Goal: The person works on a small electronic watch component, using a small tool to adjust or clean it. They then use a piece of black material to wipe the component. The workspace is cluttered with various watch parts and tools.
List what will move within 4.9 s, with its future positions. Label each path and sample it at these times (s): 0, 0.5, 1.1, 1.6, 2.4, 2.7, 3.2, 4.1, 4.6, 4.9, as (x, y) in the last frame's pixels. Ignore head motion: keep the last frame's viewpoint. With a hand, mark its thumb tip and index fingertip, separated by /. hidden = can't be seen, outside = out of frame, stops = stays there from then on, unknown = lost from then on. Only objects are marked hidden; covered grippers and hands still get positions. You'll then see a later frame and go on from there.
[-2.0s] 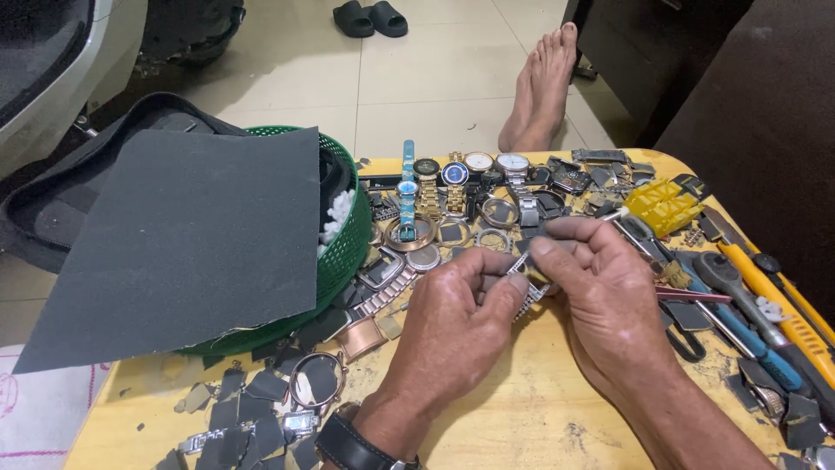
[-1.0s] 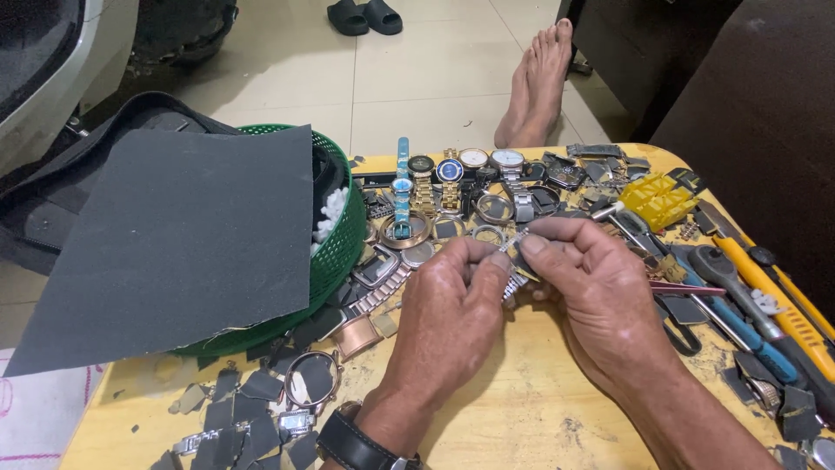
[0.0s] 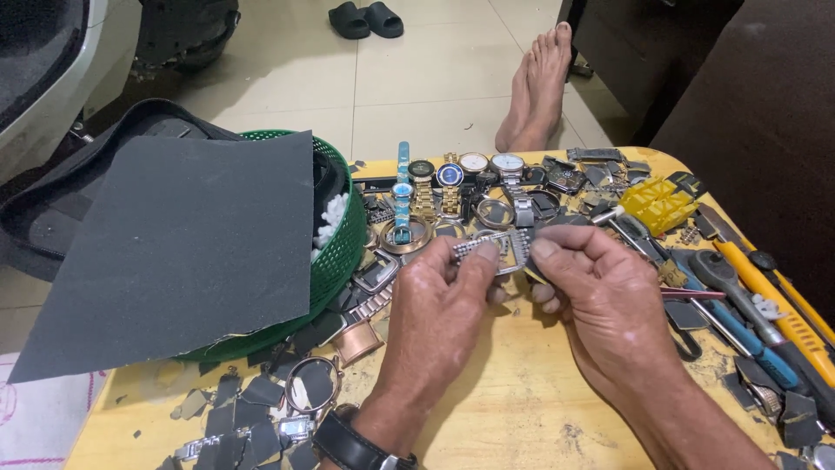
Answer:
silver rectangular watch case: (498, 252) (497, 265) (501, 261) (508, 264) (517, 267) (517, 271) (506, 262) (515, 283) (519, 276) (521, 277)
small black sandpaper piece: (534, 264) (519, 248) (528, 252) (529, 258) (533, 256) (527, 252) (527, 263) (527, 250) (527, 242) (530, 237)
left hand: (489, 258)/(492, 270) (491, 263)/(501, 259) (493, 262)/(498, 254) (504, 264)/(507, 264) (507, 265)/(511, 262) (506, 270)/(512, 269) (500, 265)/(502, 269) (494, 253)/(488, 305) (501, 279)/(526, 270) (503, 278)/(515, 260)
right hand: (545, 252)/(540, 234) (534, 268)/(525, 238) (536, 266)/(529, 232) (543, 257)/(534, 233) (551, 246)/(543, 230) (548, 246)/(541, 231) (543, 261)/(526, 248) (531, 271)/(511, 248) (539, 250)/(536, 235) (545, 251)/(549, 229)

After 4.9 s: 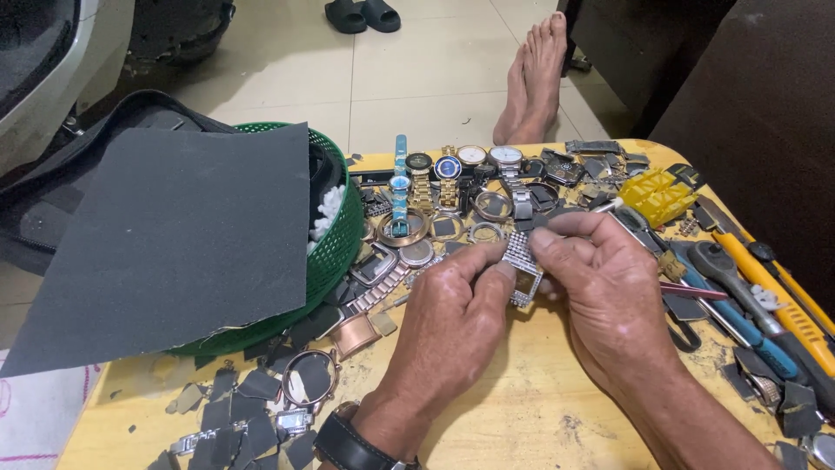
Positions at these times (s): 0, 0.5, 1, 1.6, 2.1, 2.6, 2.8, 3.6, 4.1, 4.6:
silver rectangular watch case: (521, 273) (522, 280) (535, 293) (540, 305) (535, 303) (524, 280) (525, 275) (522, 278) (525, 279) (537, 288)
small black sandpaper piece: (530, 232) (519, 242) (522, 246) (516, 245) (522, 244) (527, 238) (526, 232) (526, 229) (529, 235) (522, 237)
left hand: (503, 274)/(514, 256) (510, 273)/(522, 264) (516, 291)/(509, 241) (525, 305)/(509, 252) (519, 296)/(496, 237) (506, 287)/(504, 249) (508, 284)/(497, 246) (506, 281)/(495, 240) (511, 281)/(497, 240) (522, 291)/(510, 243)
right hand: (545, 246)/(549, 224) (536, 247)/(541, 215) (539, 246)/(543, 225) (530, 257)/(529, 246) (537, 259)/(534, 231) (528, 259)/(531, 228) (536, 260)/(536, 222) (536, 252)/(535, 235) (540, 253)/(540, 221) (540, 243)/(542, 226)

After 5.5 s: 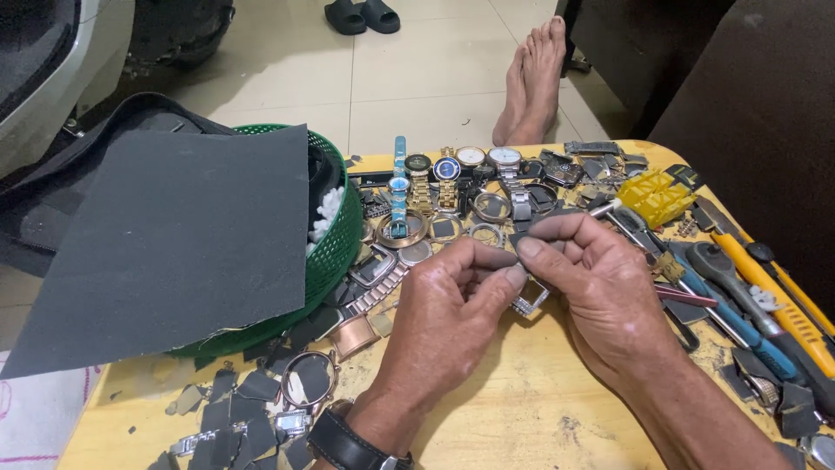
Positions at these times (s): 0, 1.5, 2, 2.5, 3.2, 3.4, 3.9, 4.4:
silver rectangular watch case: (528, 294) (523, 295) (514, 272) (515, 268) (517, 274) (513, 268) (509, 268) (502, 275)
left hand: (517, 283)/(518, 275) (510, 283)/(513, 281) (498, 272)/(500, 253) (498, 272)/(505, 252) (502, 273)/(512, 264) (497, 270)/(502, 255) (489, 268)/(501, 256) (495, 266)/(491, 246)

